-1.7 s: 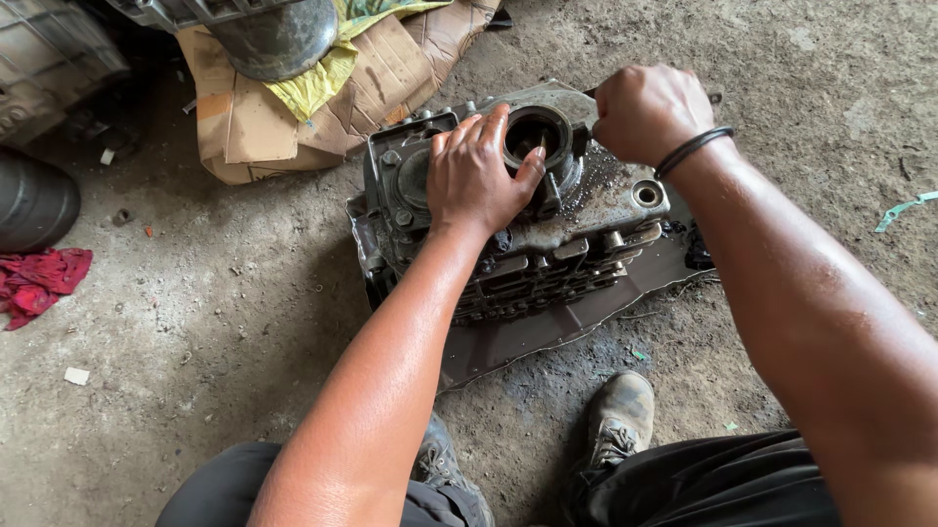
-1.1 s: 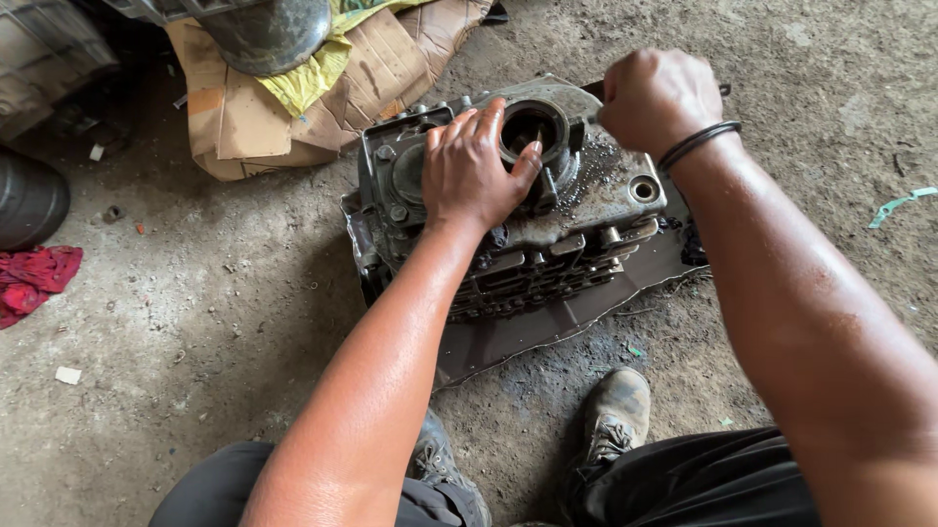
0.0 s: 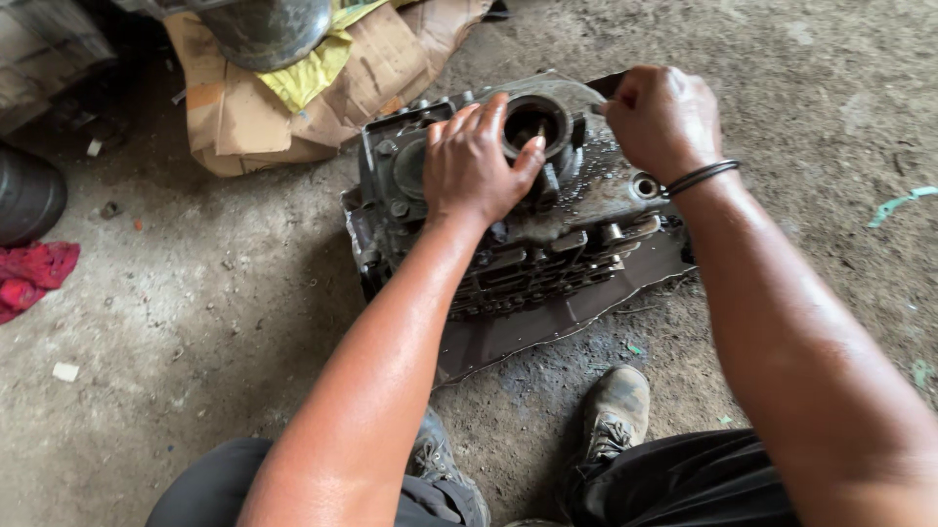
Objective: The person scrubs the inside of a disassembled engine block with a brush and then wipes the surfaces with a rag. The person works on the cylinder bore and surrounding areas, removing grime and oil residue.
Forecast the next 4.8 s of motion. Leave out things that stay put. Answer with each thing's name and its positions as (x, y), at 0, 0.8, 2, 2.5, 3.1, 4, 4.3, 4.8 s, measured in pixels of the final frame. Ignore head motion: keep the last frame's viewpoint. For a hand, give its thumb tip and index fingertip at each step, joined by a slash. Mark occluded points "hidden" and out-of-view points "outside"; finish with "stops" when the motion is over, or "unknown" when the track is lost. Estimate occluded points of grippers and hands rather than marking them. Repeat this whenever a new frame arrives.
thin metal scraper tool: (599, 108) (462, 174) hidden (427, 128) (420, 144) (461, 148) (457, 149) (466, 153)
small dark oily rag: (495, 231) (462, 206) hidden hidden hidden (636, 207) (604, 143) (571, 110)
left hand: (538, 138)/(496, 94) (453, 175)/(464, 167) (459, 113)/(452, 103) (430, 143)/(419, 135) (442, 147)/(435, 138) (460, 156)/(451, 149) (459, 157)/(447, 159) (465, 157)/(456, 150)
right hand: (606, 98)/(617, 107) (477, 188)/(478, 167) (601, 255)/(605, 249) (602, 256)/(602, 256) (611, 252)/(615, 251) (645, 192)/(643, 194) (623, 144)/(619, 126) (555, 92)/(571, 95)

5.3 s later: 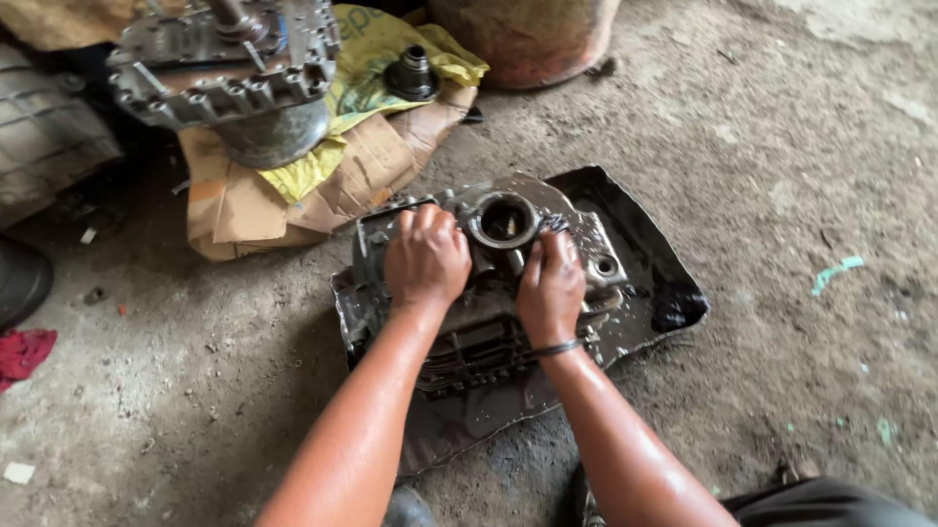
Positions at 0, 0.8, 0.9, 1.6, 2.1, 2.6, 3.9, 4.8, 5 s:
small dark oily rag: (553, 228) (552, 227) (546, 237) (559, 201) (613, 234) (602, 316) (534, 212) (574, 226) (601, 201)
right hand: (539, 239)/(543, 236) (550, 254)/(548, 227) (550, 260)/(543, 242) (568, 217)/(561, 203) (624, 238)/(618, 231) (597, 332)/(592, 328) (534, 237)/(542, 209) (584, 227)/(578, 212) (610, 197)/(603, 184)

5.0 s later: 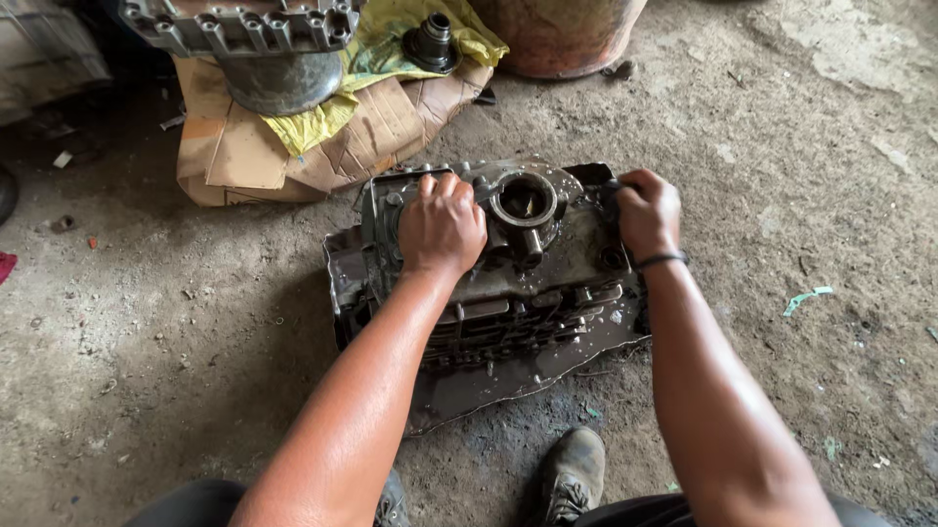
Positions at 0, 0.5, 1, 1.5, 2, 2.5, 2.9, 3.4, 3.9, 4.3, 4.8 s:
small dark oily rag: (611, 195) (540, 266) (559, 265) (592, 211) (581, 202) (557, 250) (563, 181) hidden hidden hidden (624, 248)
right hand: (620, 192)/(614, 179) (546, 273)/(551, 259) (574, 259)/(573, 254) (586, 229)/(585, 213) (579, 217)/(580, 197) (561, 253)/(563, 236) (571, 189)/(562, 173) (598, 250)/(606, 251) (586, 333)/(586, 329) (587, 328)/(590, 327) (630, 254)/(627, 246)

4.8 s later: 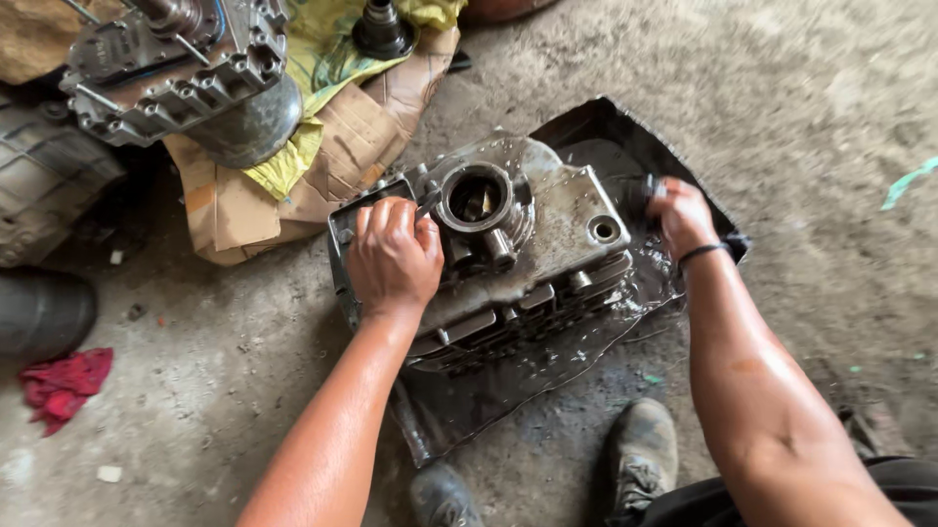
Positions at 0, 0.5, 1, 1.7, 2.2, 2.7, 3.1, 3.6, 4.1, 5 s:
thin metal scraper tool: (425, 209) (437, 205) (449, 200) (445, 198) (443, 197) (439, 194) stops
small dark oily rag: (642, 198) (412, 211) (537, 174) (538, 196) (525, 212) (510, 227) (512, 223) (510, 223) (522, 230) (520, 202)
right hand: (651, 202)/(646, 194) (446, 241)/(416, 207) (537, 191)/(542, 158) (536, 216)/(543, 193) (534, 229)/(535, 198) (532, 224)/(534, 206) (527, 228)/(529, 210) (517, 230)/(532, 214) (528, 244)/(521, 214) (530, 218)/(537, 182)

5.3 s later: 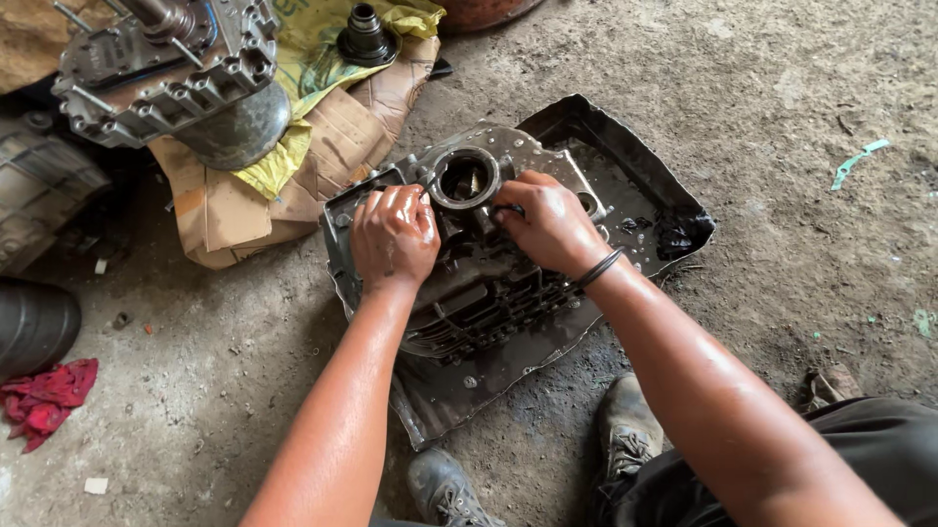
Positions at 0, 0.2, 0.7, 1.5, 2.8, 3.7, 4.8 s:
small dark oily rag: (506, 214) (509, 210) (537, 175) (525, 147) (511, 245) (515, 218) (556, 188)
right hand: (501, 219)/(500, 201) (511, 232)/(510, 207) (532, 185)/(536, 169) (529, 152)/(522, 145) (507, 263)/(513, 239) (525, 246)/(514, 232) (542, 214)/(542, 206)

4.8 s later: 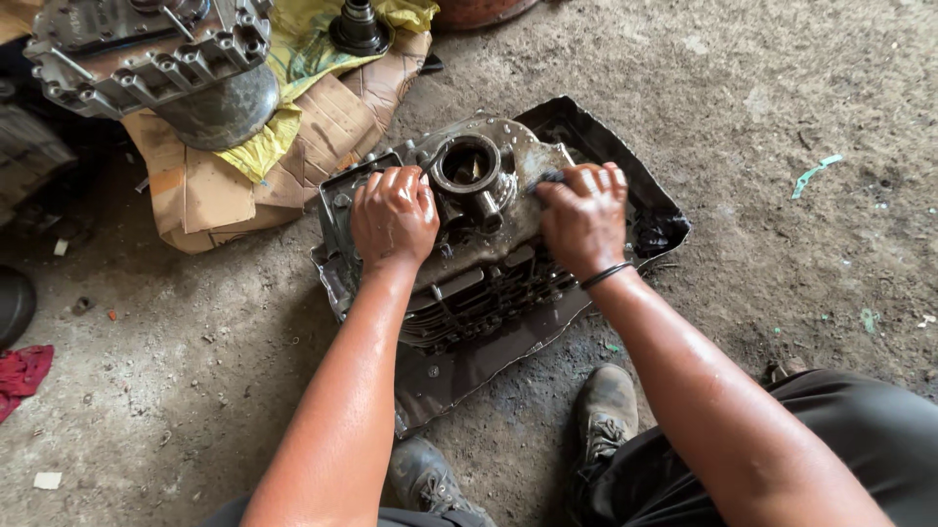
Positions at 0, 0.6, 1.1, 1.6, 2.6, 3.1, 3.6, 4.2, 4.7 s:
small dark oily rag: (551, 180) (462, 254) (504, 210) (539, 172) (512, 123) (572, 133) hidden hidden (600, 155)
right hand: (537, 205)/(537, 197) (477, 285)/(461, 264) (536, 213)/(529, 201) (549, 181)/(543, 167) (505, 128)/(518, 114) (564, 141)/(568, 134) (588, 263)/(589, 259) (592, 273)/(599, 269) (618, 160)/(613, 146)

